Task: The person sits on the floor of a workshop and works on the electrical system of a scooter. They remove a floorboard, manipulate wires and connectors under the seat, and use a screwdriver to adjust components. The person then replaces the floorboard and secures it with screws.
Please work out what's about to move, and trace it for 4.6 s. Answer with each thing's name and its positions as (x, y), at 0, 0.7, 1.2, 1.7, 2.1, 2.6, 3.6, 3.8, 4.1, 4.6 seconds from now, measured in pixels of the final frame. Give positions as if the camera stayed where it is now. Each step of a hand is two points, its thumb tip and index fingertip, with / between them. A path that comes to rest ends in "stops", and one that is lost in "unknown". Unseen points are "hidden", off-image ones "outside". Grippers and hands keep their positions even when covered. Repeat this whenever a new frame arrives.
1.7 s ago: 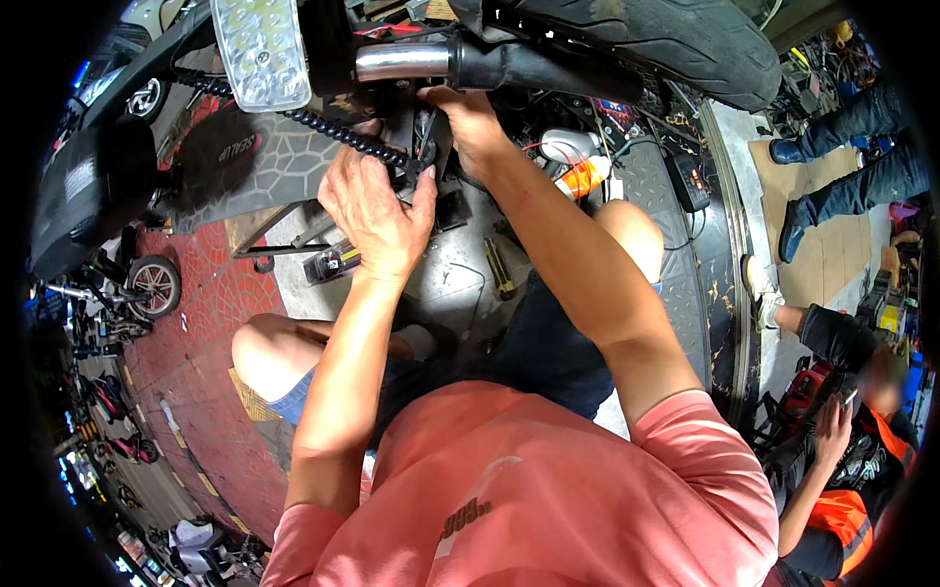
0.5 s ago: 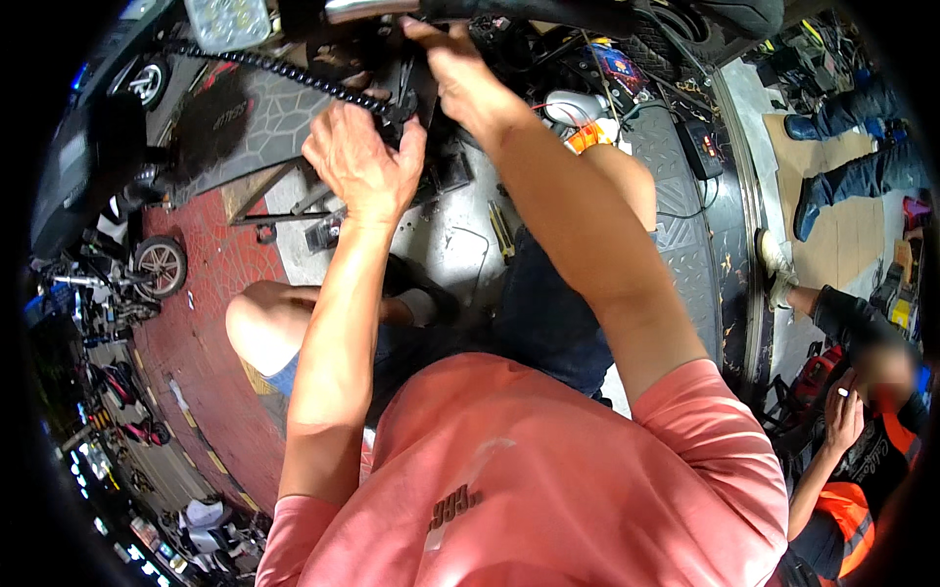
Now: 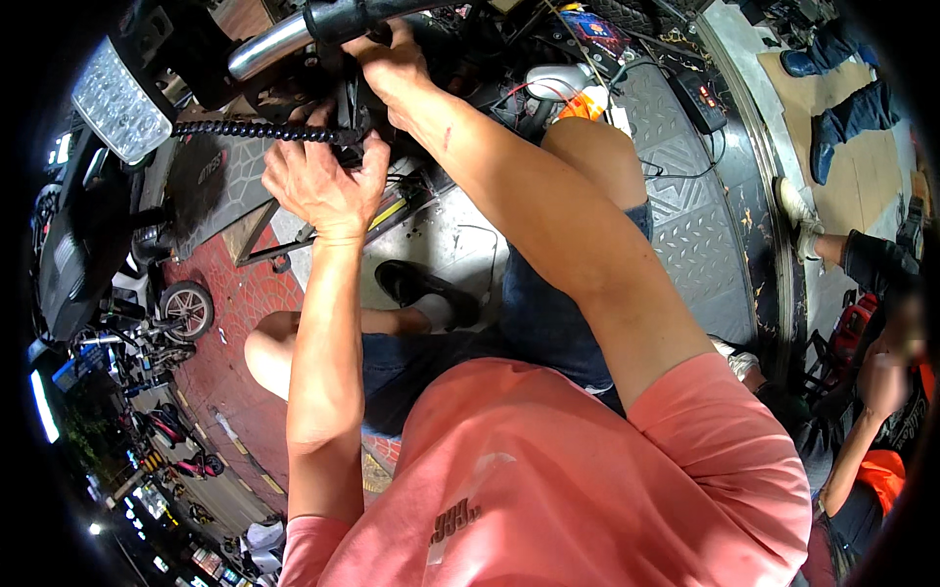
left hand: (378, 130)/(333, 99) (385, 128)/(342, 94) (388, 137)/(342, 94) (388, 136)/(343, 93) (386, 134)/(340, 92) (395, 135)/(344, 96) (399, 136)/(361, 86) (381, 143)/(360, 90) (358, 158)/(331, 131) (365, 148)/(358, 78)
right hand: (349, 36)/(391, 14) (416, 21)/(402, 11) (407, 17)/(394, 13) (376, 27)/(387, 8) (370, 31)/(386, 2) (360, 44)/(349, 30) (347, 36)/(367, 18) (348, 31)/(351, 25) (355, 27)/(351, 30) (356, 25)/(348, 31)

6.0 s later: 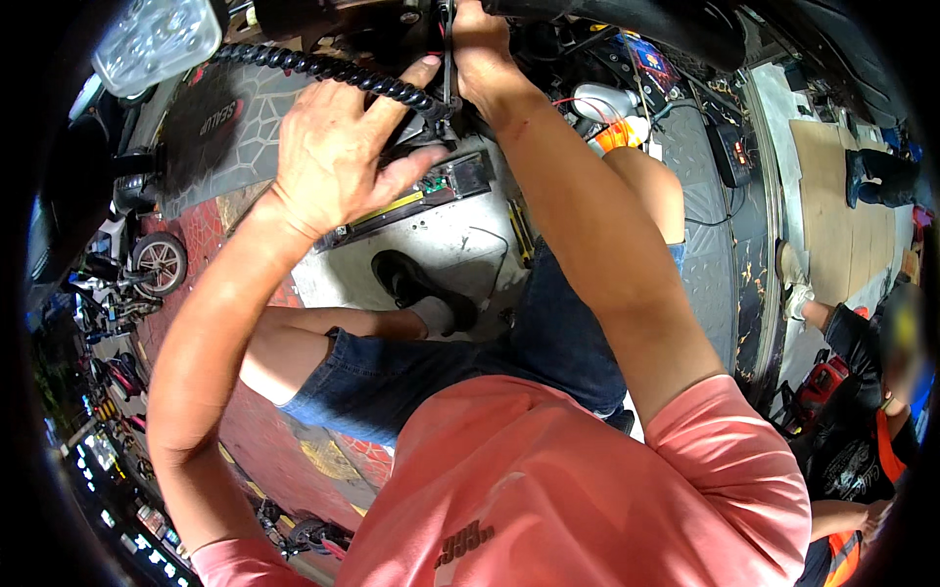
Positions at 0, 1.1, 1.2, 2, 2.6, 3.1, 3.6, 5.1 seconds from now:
black spiral-wrapped cable: (323, 68) (323, 68) (323, 68) (323, 68) (323, 68) (323, 68) (323, 68) (302, 58)
left hand: (419, 152)/(433, 62) (409, 138)/(460, 77) (410, 138)/(461, 75) (407, 141)/(444, 67) (432, 133)/(412, 80) (424, 133)/(405, 83) (429, 139)/(407, 85) (399, 83)/(391, 87)
right hand: outside/(405, 2) outside outside (559, 3)/outside outside outside (551, 6)/outside (563, 15)/(589, 4)

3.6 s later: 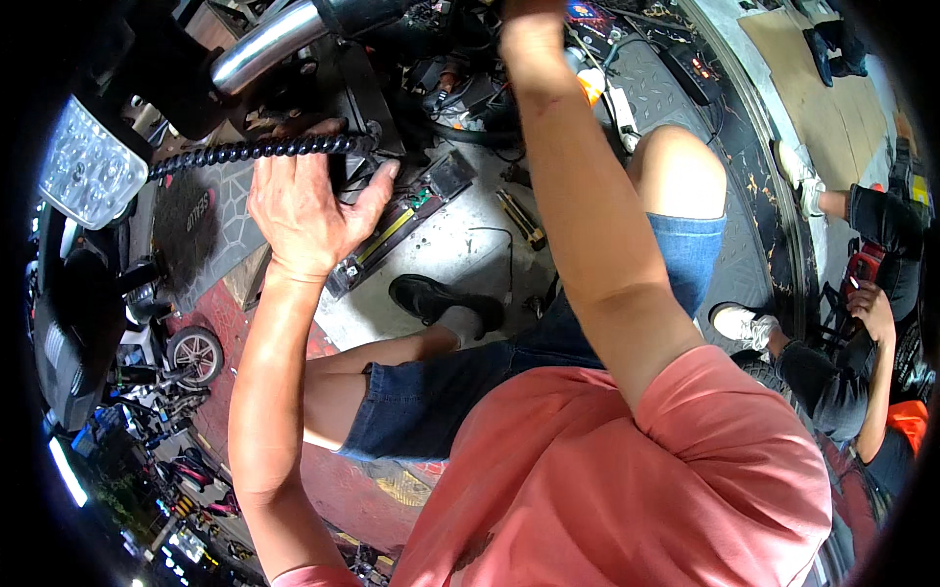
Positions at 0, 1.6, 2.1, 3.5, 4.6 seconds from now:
black spiral-wrapped cable: (250, 148) (236, 133) (239, 150) (234, 141) (200, 154)
left hand: (388, 158)/(347, 117) (339, 118)/(336, 123) (316, 135)/(321, 143) (326, 123)/(324, 129) (334, 118)/(335, 123)
right hand: outside outside (359, 71)/(362, 85) (545, 129)/(561, 135) (529, 180)/(545, 174)

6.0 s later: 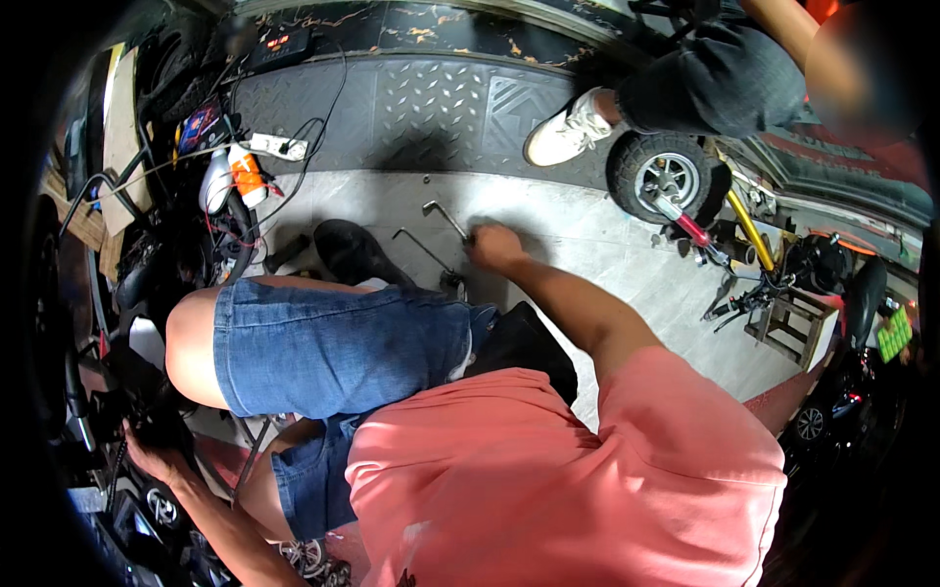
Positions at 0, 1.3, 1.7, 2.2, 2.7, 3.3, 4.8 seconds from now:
black-handled screwdriver: hidden (182, 350) (183, 338) (183, 346) (193, 356) (208, 420) hidden
left hand: (140, 417)/(128, 408) (189, 371)/(188, 348) (186, 365)/(186, 348) (184, 365)/(185, 352) (183, 370)/(191, 360) (208, 420)/(206, 410) (224, 404)/(220, 388)
right hand: (468, 248)/(480, 246) (190, 339)/(190, 330) (183, 350)/(184, 332) (179, 351)/(175, 334) (205, 364)/(217, 354) (192, 429)/(197, 411) (257, 463)/(244, 452)

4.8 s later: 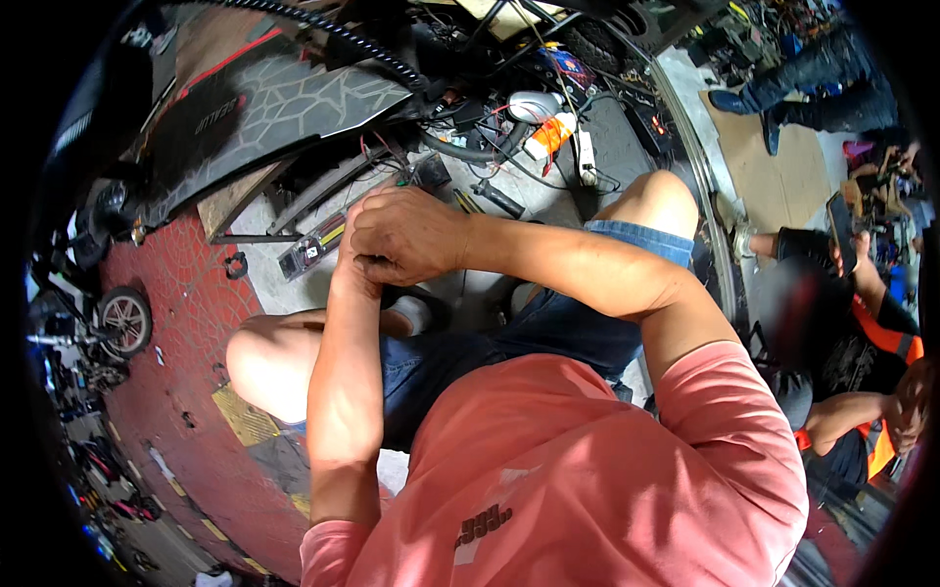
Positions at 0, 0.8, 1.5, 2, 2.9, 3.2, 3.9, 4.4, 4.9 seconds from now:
black-handled screwdriver: hidden (387, 189) (240, 116) (255, 117) (264, 112) (256, 111) (239, 115) (208, 114) (239, 98)
L-shaped metal socket wrench: hidden hidden hidden hidden hidden hidden hidden (573, 321) (629, 326)
left hand: (375, 195)/(395, 186) (380, 189)/(389, 203) (233, 85)/(249, 89) (243, 84)/(262, 88) (250, 80)/(266, 86) (247, 81)/(263, 87) (230, 83)/(246, 86) (204, 90)/(221, 85) (268, 36)/(277, 32)
right hand: (370, 274)/(374, 252) (405, 89)/(404, 94) (387, 49)/(381, 68) (384, 50)/(386, 85) (393, 9)/(382, 29) (388, 12)/(391, 39) (545, 72)/(554, 57) (576, 335)/(584, 342) (518, 317)/(518, 311)

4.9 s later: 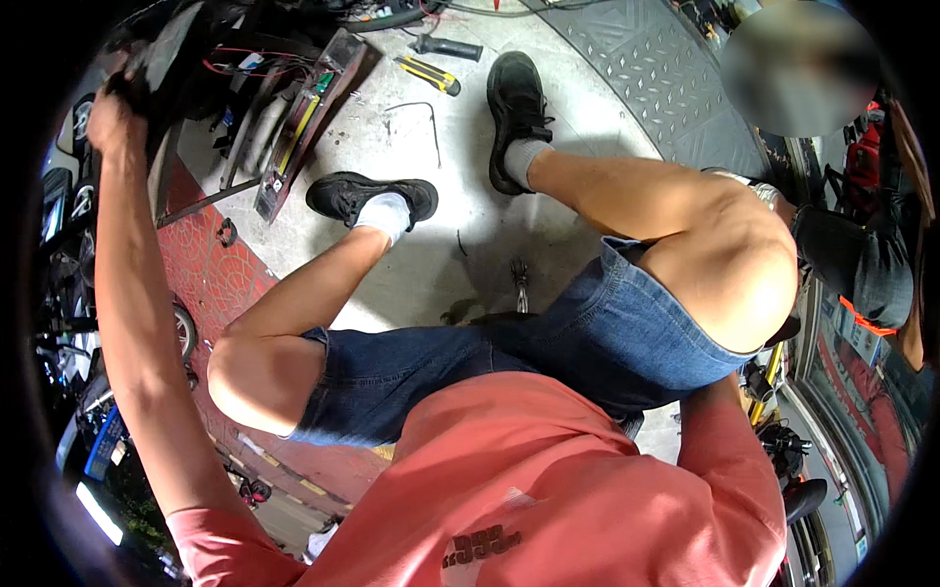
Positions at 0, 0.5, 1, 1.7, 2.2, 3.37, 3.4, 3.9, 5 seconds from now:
black-handled screwdriver: (119, 129) (130, 95) (119, 99) (115, 103) (118, 99) (111, 119) stops
L-shaped metal socket wrench: (659, 156) (777, 141) (274, 51) (258, 47) (287, 3) (367, 128) (367, 128) (367, 128) hidden
left hand: (117, 74)/(126, 63) (117, 93)/(126, 78) (118, 100)/(130, 83) (112, 104)/(125, 83) (114, 101)/(127, 80) (107, 117)/(119, 97) (106, 118)/(119, 97) (105, 119)/(119, 100) (104, 121)/(117, 105)
right hand: (519, 178)/(519, 172) (797, 142)/(779, 114) (229, 91)/(270, 56) (235, 146)/(247, 123) (260, 100)/(260, 101) outside outside (238, 2)/(243, 9) (225, 12)/(240, 14)

